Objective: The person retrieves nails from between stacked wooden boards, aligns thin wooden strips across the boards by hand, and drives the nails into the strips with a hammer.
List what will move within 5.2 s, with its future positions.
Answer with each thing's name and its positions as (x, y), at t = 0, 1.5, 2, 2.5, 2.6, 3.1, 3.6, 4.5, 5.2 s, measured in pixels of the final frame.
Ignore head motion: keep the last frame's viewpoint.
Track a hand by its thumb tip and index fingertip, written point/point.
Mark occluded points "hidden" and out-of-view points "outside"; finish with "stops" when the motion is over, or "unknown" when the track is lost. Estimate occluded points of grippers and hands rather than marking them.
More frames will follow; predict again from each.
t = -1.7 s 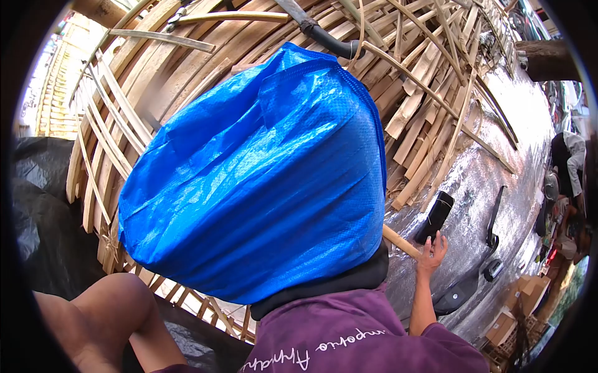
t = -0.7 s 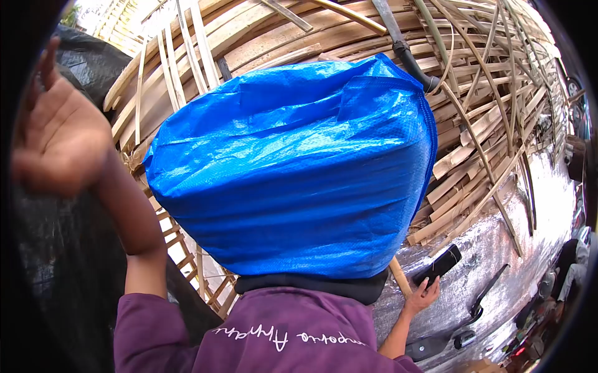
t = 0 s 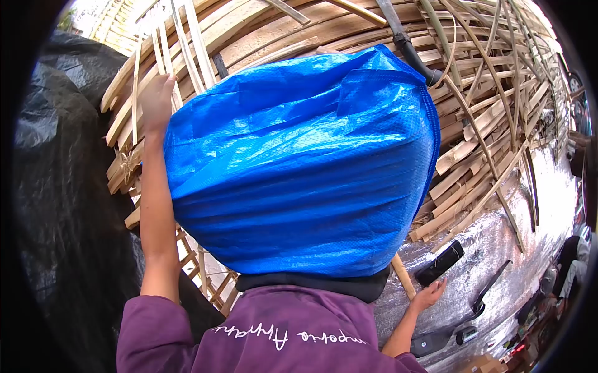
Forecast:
left hand: (170, 77)/(172, 79) (178, 80)/(179, 83) (181, 81)/(181, 81) stops
right hand: (438, 283)/(445, 278) (436, 280)/(448, 269) (439, 279)/(451, 266) (441, 278)/(453, 265) (441, 279)/(453, 266) (437, 284)/(448, 270) stops

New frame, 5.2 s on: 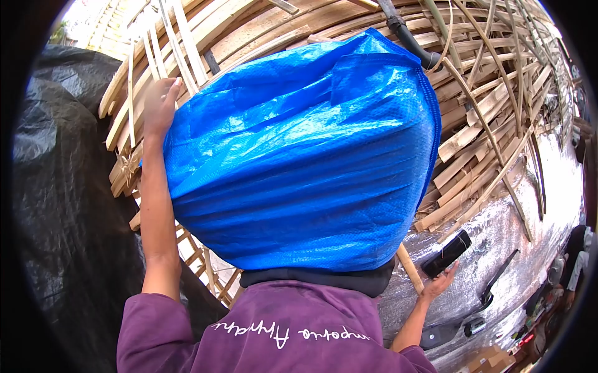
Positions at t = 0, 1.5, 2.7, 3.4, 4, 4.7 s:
right hand: (444, 275)/(456, 262) (444, 275)/(455, 262) (438, 252)/(456, 260) (451, 255)/(462, 266) unknown

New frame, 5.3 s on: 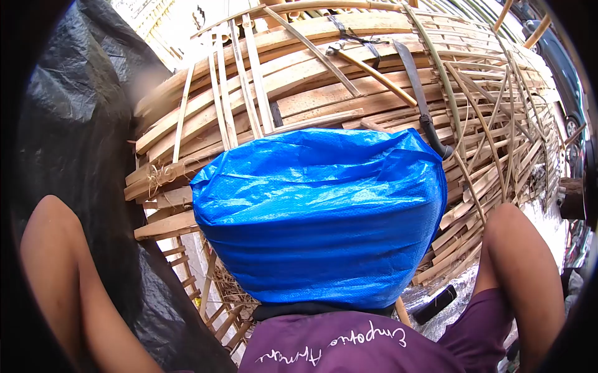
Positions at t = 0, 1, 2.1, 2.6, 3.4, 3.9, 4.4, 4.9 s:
long thin bamboo crosspiece: (276, 131) (276, 131) (276, 131) (276, 131) (281, 135) (282, 132) (279, 117) (278, 112)

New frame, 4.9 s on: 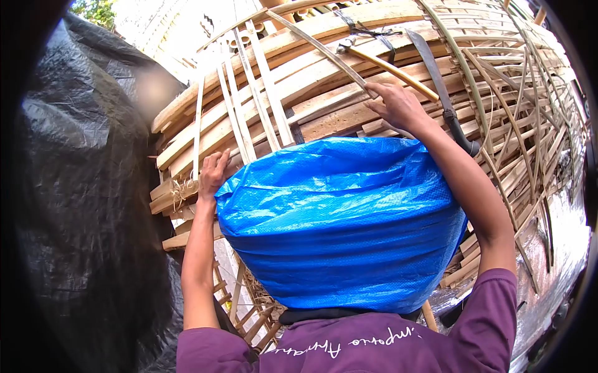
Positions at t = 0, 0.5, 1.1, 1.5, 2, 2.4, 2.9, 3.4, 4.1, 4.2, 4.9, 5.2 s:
long thin bamboo crosspiece: (294, 119) (285, 104) (278, 102) (271, 97) (274, 98) (271, 95) (259, 106) (258, 107) (262, 101) stops
thin grayish bamboo strip: (324, 49) (309, 39) (303, 34) (298, 32) (299, 34) (298, 32) stops
narrow pale bamboo strip: (198, 127) (198, 127) (198, 127) (198, 127) (198, 127) (198, 127) (198, 127) (190, 121) stops
left hand: (231, 163)/(228, 149) (219, 153)/(221, 140) (211, 148)/(213, 135) (209, 143)/(211, 131) (210, 149)/(214, 134) (212, 147)/(216, 133) (218, 154)/(214, 137) (190, 156)/(190, 154) (191, 151)/(190, 148) (190, 152)/(189, 149) (190, 155)/(189, 154) (188, 155)/(187, 155)
right hand: (370, 104)/(369, 82) (349, 75)/(361, 80) (342, 63)/(351, 61) (336, 63)/(344, 59) (343, 68)/(345, 58) (342, 62)/(347, 55) (341, 60)/(347, 53) stops

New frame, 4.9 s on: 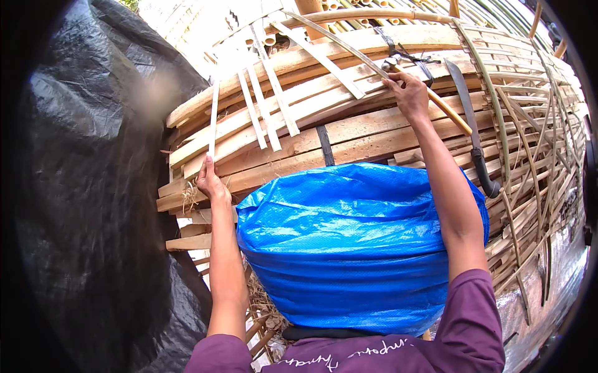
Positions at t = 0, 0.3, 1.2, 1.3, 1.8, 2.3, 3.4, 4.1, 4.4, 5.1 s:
long thin bamboo crosspiece: (295, 113) (295, 112) (296, 114) (295, 114) (295, 113) (294, 112) (293, 114) (293, 112) (292, 112) (284, 108)
left hand: (209, 157)/(207, 155) (206, 157)/(204, 157) (206, 160)/(206, 161) (207, 160)/(207, 161) (207, 160)/(208, 162) (208, 160)/(208, 162) (206, 159)/(207, 159) (206, 159)/(205, 160) (204, 158)/(205, 158) (210, 186)/(206, 180)
right hand: (385, 81)/(390, 76) (385, 80)/(390, 75) (388, 84)/(391, 76) (389, 85)/(392, 76) (392, 91)/(393, 76) (394, 95)/(392, 75) (387, 81)/(390, 77) (389, 81)/(390, 76) (387, 80)/(390, 74) (528, 240)/(533, 233)

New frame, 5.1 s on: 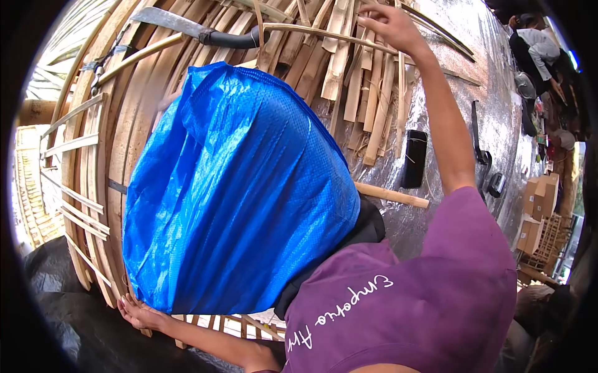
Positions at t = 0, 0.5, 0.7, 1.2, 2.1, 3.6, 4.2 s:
long thin bamboo crosspiece: (93, 200) (90, 189) (87, 186) (88, 182) (77, 198) (76, 191) (77, 192)
left hand: (120, 301)/(118, 300) (101, 288)/(96, 281) (100, 286)/(94, 278) (99, 279)/(93, 271) (76, 106)/(73, 101) (98, 99)/(74, 101) (97, 100)/(70, 108)
right hand: (364, 25)/(366, 15) (454, 135)/(453, 130) (452, 132)/(451, 127) (449, 130)/(452, 130) (98, 52)/(101, 54) (94, 96)/(96, 91) (91, 99)/(90, 96)

